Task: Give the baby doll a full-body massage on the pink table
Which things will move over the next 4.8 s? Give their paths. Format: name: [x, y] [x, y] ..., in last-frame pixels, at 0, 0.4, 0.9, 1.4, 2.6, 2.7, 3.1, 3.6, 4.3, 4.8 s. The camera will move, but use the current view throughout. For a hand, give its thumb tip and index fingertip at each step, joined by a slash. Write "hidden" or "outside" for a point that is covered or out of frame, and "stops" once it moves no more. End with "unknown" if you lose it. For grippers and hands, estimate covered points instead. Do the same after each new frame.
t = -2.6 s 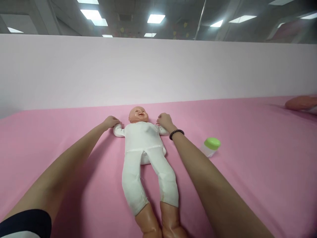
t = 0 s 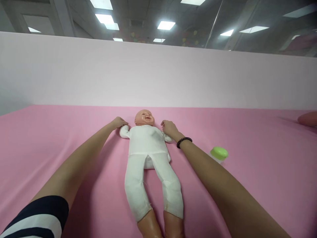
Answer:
baby doll in white bodysuit: [147, 147] [148, 147] [148, 147] [148, 147] [147, 140] [146, 143] [148, 150] [148, 148] [154, 152] [153, 151]
left hand: [130, 125]/[126, 124] [129, 130]/[129, 125] [125, 155]/[134, 159] [126, 135]/[126, 133] [112, 135]/[111, 132] [127, 143]/[121, 142] [153, 227]/[131, 203] [125, 237]/[130, 200] [123, 183]/[137, 175] [113, 180]/[128, 169]
right hand: [166, 128]/[162, 126] [171, 135]/[166, 130] [182, 164]/[167, 158] [183, 150]/[172, 145] [177, 133]/[183, 130] [178, 134]/[185, 133] [180, 135]/[186, 131] [180, 133]/[185, 127] [169, 130]/[168, 120] [171, 128]/[174, 119]

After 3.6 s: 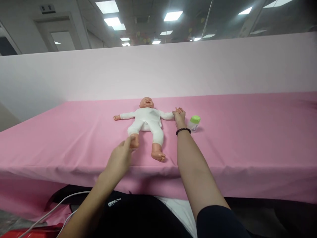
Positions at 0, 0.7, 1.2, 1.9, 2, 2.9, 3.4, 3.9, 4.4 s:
left hand: [132, 147]/[135, 137] [130, 123]/[137, 122] [125, 124]/[133, 120] [118, 121]/[119, 120] [116, 122]/[118, 119] [119, 124]/[118, 123] [151, 114]/[149, 112] [121, 133]/[120, 126] [148, 116]/[146, 113]
right hand: [173, 112]/[178, 108] [162, 107]/[161, 101] [163, 106]/[166, 100] [174, 111]/[174, 111] [174, 111]/[175, 110] unknown

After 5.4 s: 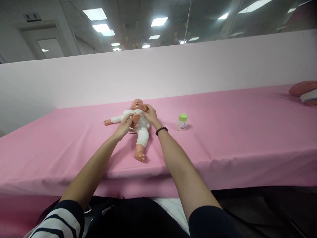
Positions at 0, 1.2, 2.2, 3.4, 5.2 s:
baby doll in white bodysuit: [139, 120] [137, 120] [131, 119] [135, 119] [135, 119]
left hand: [135, 115]/[137, 115] [118, 136]/[117, 130] unknown
right hand: [142, 111]/[141, 106] [164, 112]/[172, 106] [136, 151]/[137, 137] [150, 150]/[145, 142] [155, 149]/[148, 141]

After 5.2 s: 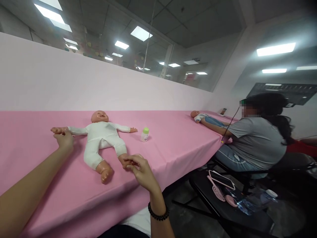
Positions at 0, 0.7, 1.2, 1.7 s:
left hand: [69, 128]/[64, 127] [71, 129]/[67, 127] [94, 137]/[97, 130] [68, 128]/[64, 127]
right hand: [128, 164]/[122, 158] [125, 165]/[114, 159] [106, 145]/[92, 145] [126, 166]/[116, 156]

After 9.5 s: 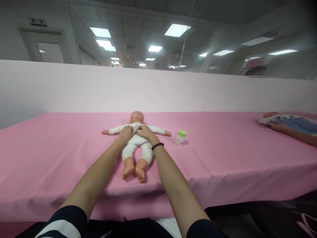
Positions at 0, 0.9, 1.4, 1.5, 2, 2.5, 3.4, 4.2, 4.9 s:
right hand: [137, 132]/[137, 132] [139, 135]/[138, 135] [140, 137]/[139, 136] [140, 136]/[139, 136] [139, 139]/[138, 138] [139, 139]/[138, 137] [140, 133]/[138, 131] [141, 131]/[139, 133] [140, 128]/[139, 128]

